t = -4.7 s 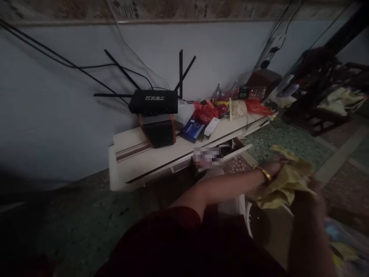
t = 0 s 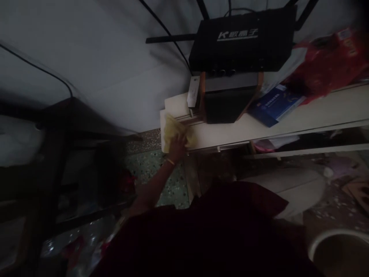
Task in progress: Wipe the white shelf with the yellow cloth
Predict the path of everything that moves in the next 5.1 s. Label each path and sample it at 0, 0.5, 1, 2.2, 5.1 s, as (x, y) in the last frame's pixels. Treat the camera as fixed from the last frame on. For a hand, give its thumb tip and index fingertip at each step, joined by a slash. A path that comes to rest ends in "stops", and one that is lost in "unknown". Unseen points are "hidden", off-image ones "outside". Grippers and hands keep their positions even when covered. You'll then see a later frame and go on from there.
yellow cloth: (176, 132) (183, 133) (211, 136) (291, 144) (276, 150)
white plastic bag: (287, 68) (287, 68) (287, 68) (280, 61) (180, 111)
left hand: (188, 146)/(190, 139) (186, 141)/(185, 135) (226, 139)/(226, 131) (291, 75)/(285, 54) (179, 117)/(154, 104)

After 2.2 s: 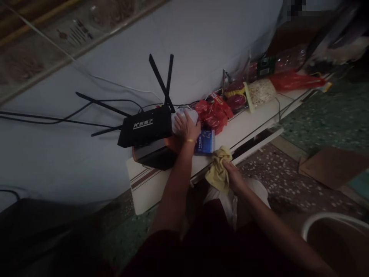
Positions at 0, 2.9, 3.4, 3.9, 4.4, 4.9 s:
yellow cloth: (219, 169) (224, 171) (224, 170) (230, 161) (240, 146) hidden
white plastic bag: (186, 121) (134, 173) (132, 171) (130, 170) stops
blue box: (204, 142) (204, 142) (204, 142) (204, 142) (209, 146) (197, 157)
left hand: (196, 125)/(187, 116) (134, 180)/(108, 178) unknown

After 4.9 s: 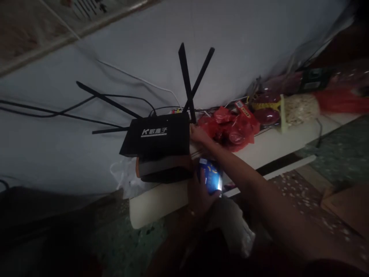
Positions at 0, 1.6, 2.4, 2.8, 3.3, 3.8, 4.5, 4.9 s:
yellow cloth: hidden (194, 133) (191, 133) (198, 155) (243, 183) (205, 160) (204, 171) (205, 154)
blue box: (211, 176) (212, 175) (207, 187) (198, 197) (146, 197) (148, 196) (145, 197) (145, 198)
left hand: (219, 192)/(202, 167) (218, 191)/(202, 170) (212, 204)/(195, 180) (199, 216)/(188, 188) (156, 209)/(138, 196) (158, 205)/(139, 196) stops
right hand: (188, 132)/(189, 126) (203, 140)/(197, 133) (191, 137)/(188, 133) (201, 162)/(197, 155) (250, 180)/(240, 171) (207, 167)/(202, 161) (209, 170)/(202, 165) (208, 156)/(205, 151)

